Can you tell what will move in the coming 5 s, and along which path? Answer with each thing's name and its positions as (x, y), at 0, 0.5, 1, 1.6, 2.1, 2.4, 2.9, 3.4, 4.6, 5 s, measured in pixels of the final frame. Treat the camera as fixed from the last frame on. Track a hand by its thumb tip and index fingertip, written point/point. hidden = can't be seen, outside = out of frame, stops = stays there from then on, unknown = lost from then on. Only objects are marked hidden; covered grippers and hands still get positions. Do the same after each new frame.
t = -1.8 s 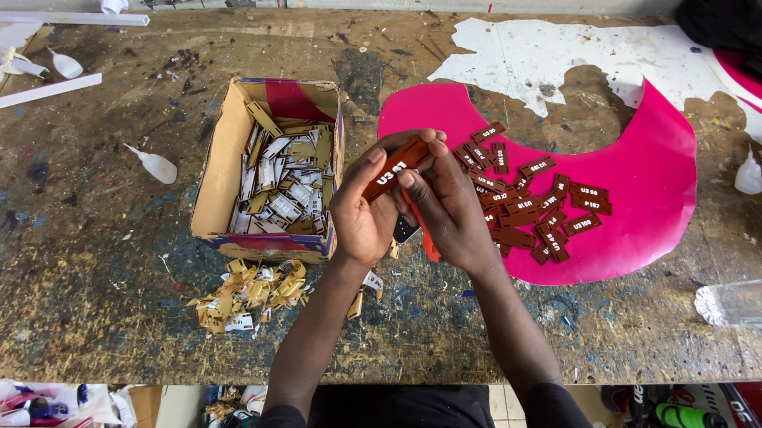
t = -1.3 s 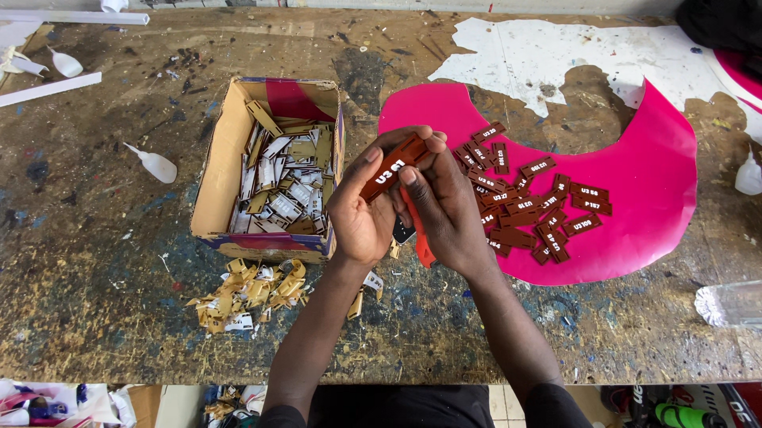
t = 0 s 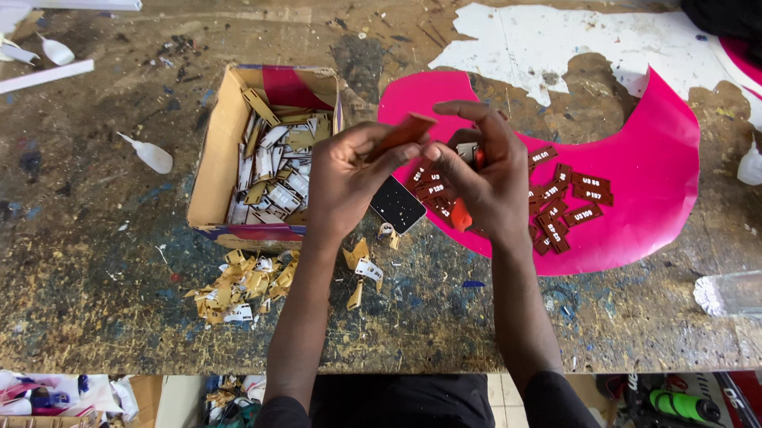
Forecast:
orange utility knife: (466, 190) (486, 196) (502, 200) (464, 193) (475, 204) (477, 206) (434, 248) (457, 263) (423, 311) (427, 309)
brown tag with white lettering: (402, 134) (467, 192) stops
small stack of paper-covered tags: hidden hidden hidden hidden hidden (316, 115) (350, 217) (452, 210) (423, 258) (425, 258)
pile of tan and white paper scraps: (243, 287) (243, 287) (243, 287) (243, 287) (243, 287) (243, 287) (243, 287) (243, 287) (201, 283) (215, 284)
left hand: (420, 153)/(415, 132) (315, 142)/(302, 132) (292, 166)/(296, 159) (320, 139)/(323, 127) (314, 138)/(319, 140) (315, 121)/(310, 123) (352, 241)/(353, 231) (411, 258)/(400, 227) (261, 263)/(235, 260) (249, 268)/(241, 256)
right hand: (428, 148)/(438, 116) (464, 139)/(472, 131) (453, 156)/(453, 149) (417, 156)/(427, 147) (427, 165)/(434, 155) (423, 174)/(432, 165) (377, 231)/(377, 186) (444, 197)/(447, 200) (430, 240)/(425, 246) (430, 241)/(426, 239)

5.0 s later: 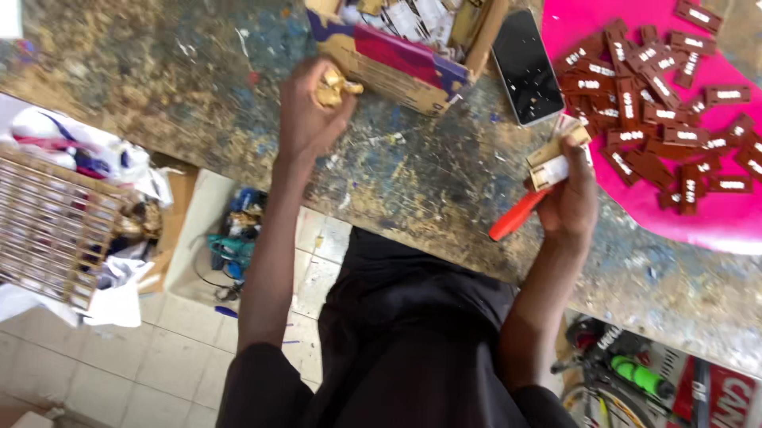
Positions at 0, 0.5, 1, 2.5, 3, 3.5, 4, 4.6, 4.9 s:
orange utility knife: (519, 212) (506, 209) (514, 234) (592, 164) outside outside outside outside outside
brown tag marked U3 49: hidden hidden hidden (604, 93) outside outside outside outside outside
small stack of paper-covered tags: (557, 156) (547, 149) (561, 178) (521, 136) (716, 104) stops
pile of tan and white paper scraps: (330, 87) (337, 80) (322, 108) (333, 98) stops
left hand: (350, 90)/(347, 71) (350, 98)/(341, 68) (353, 119)/(334, 84) (596, 47)/(578, 64) outside outside outside outside outside
right hand: (568, 139)/(558, 136) (559, 136)/(550, 136) (567, 156)/(558, 149) (607, 70)/(607, 76) outside outside outside outside outside

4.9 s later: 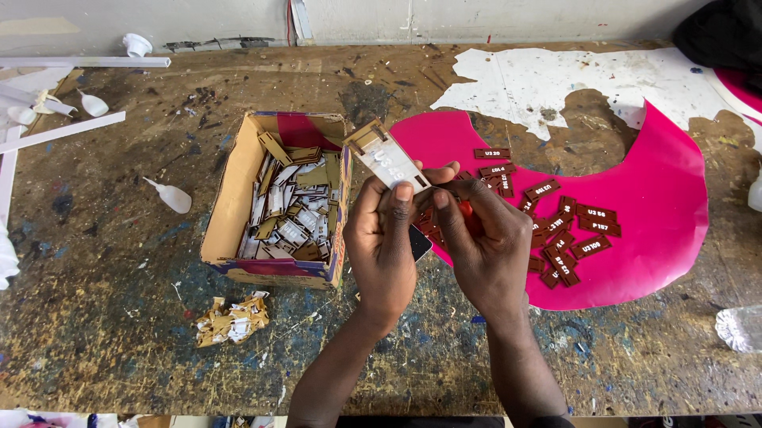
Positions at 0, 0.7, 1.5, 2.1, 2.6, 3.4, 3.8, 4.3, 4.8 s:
orange utility knife: (466, 207) (474, 212) (470, 212) (467, 207) (459, 213) (435, 255) (435, 258) (447, 265) (442, 250)
brown tag marked U3 49: (387, 160) (398, 176) (403, 182) (401, 173) (408, 175) (385, 205) (396, 203) (347, 161) (390, 149)
white paper backing with U3 49 cut-out: hidden hidden hidden hidden hidden (388, 209) (399, 207) (396, 235) (401, 242)
left hand: (412, 183)/(428, 169) (428, 200)/(438, 180) (424, 189)/(418, 163) (403, 184)/(405, 147) (418, 178)/(422, 147) (352, 185)/(385, 169) (365, 191)/(394, 163) (318, 147)/(339, 105) (374, 156)/(374, 118)
right hand: (440, 190)/(435, 205) (448, 200)/(439, 221) (433, 193)/(437, 202) (432, 185)/(438, 193) (428, 195)/(430, 212) (395, 229)/(406, 251) (409, 224)/(419, 244) (413, 277)/(418, 261) (411, 254)/(417, 228)

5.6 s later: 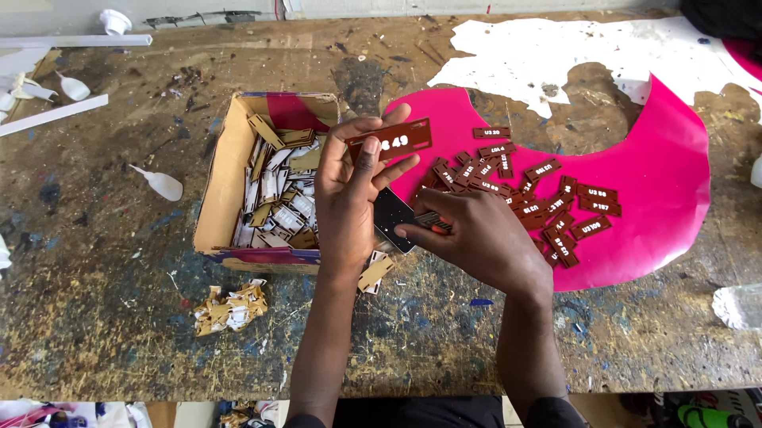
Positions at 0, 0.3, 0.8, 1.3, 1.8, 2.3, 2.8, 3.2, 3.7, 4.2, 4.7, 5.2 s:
orange utility knife: (438, 227) (445, 236) (440, 242) (452, 241) (448, 241) (444, 241) (436, 233) (440, 236) (443, 233) (441, 234) (466, 203) (470, 200)
brown tag marked U3 49: (389, 141) (406, 144) (431, 159) (432, 160) (436, 153) (443, 152) (437, 153) (442, 154) (449, 153) (451, 152) (434, 140) (442, 146)
left hand: (373, 143)/(379, 130) (386, 152)/(387, 149) (402, 178)/(420, 134) (400, 181)/(418, 138) (409, 181)/(426, 144) (415, 170)/(433, 133) (408, 167)/(431, 132) (417, 172)/(440, 134) (427, 171)/(447, 132) (431, 173)/(453, 129) (418, 173)/(420, 120) (439, 181)/(445, 126)
right hand: (397, 234)/(408, 212) (435, 189)/(437, 195) (437, 184)/(425, 189) (432, 186)/(421, 205) (434, 177)/(421, 197) (452, 167)/(434, 188) (446, 168)/(433, 185) (451, 160)/(432, 179) (454, 163)/(428, 179) (454, 164)/(424, 157) (427, 173)/(448, 157) (439, 162)/(441, 160)

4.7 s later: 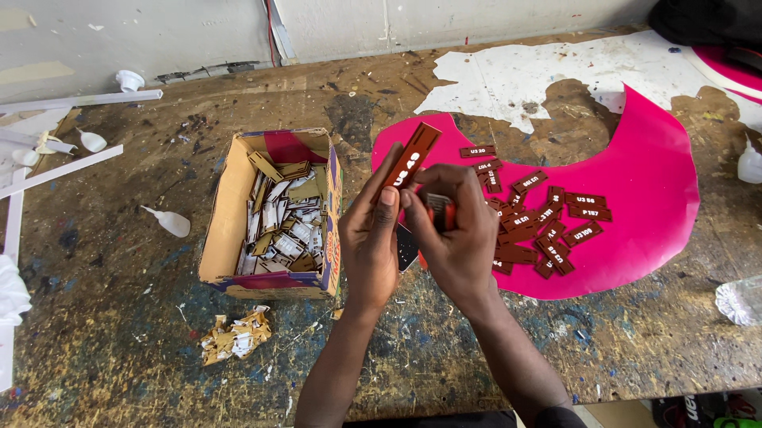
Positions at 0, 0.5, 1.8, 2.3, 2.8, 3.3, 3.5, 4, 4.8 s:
orange utility knife: (442, 218) (444, 214) (452, 222) (426, 246) (428, 247) (431, 249) stops
brown tag marked U3 49: (406, 163) (410, 168) (371, 168) (390, 179) (403, 184) (407, 187) (408, 186) (412, 190) (414, 192)
left hand: (393, 193)/(393, 147) (410, 198)/(412, 150) (346, 189)/(360, 157) (365, 196)/(375, 169) (388, 201)/(393, 176) (389, 202)/(393, 180) (392, 202)/(394, 181) (400, 204)/(403, 183) (400, 206)/(401, 185)
right hand: (404, 192)/(421, 177) (414, 183)/(414, 180) (416, 203)/(409, 200) (428, 198)/(416, 200) (428, 191)/(422, 206) (433, 193)/(430, 205) (435, 192)/(431, 206) (428, 193)/(420, 202) (432, 196)/(428, 205)

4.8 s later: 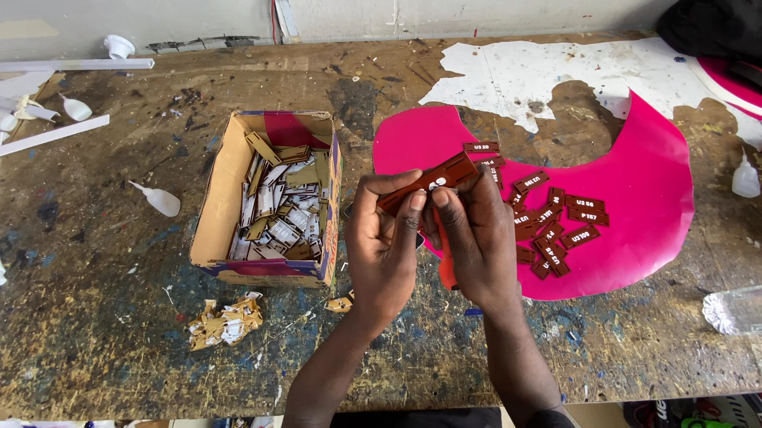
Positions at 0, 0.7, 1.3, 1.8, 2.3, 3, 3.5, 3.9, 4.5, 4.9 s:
right hand: (448, 188)/(443, 197) (448, 191)/(435, 193) (450, 193)/(439, 196) (452, 200)/(444, 201) (451, 196)/(438, 197) (450, 192)/(433, 187) (445, 191)/(428, 190) (440, 193)/(435, 205) (453, 189)/(450, 193) (454, 180)/(451, 187)

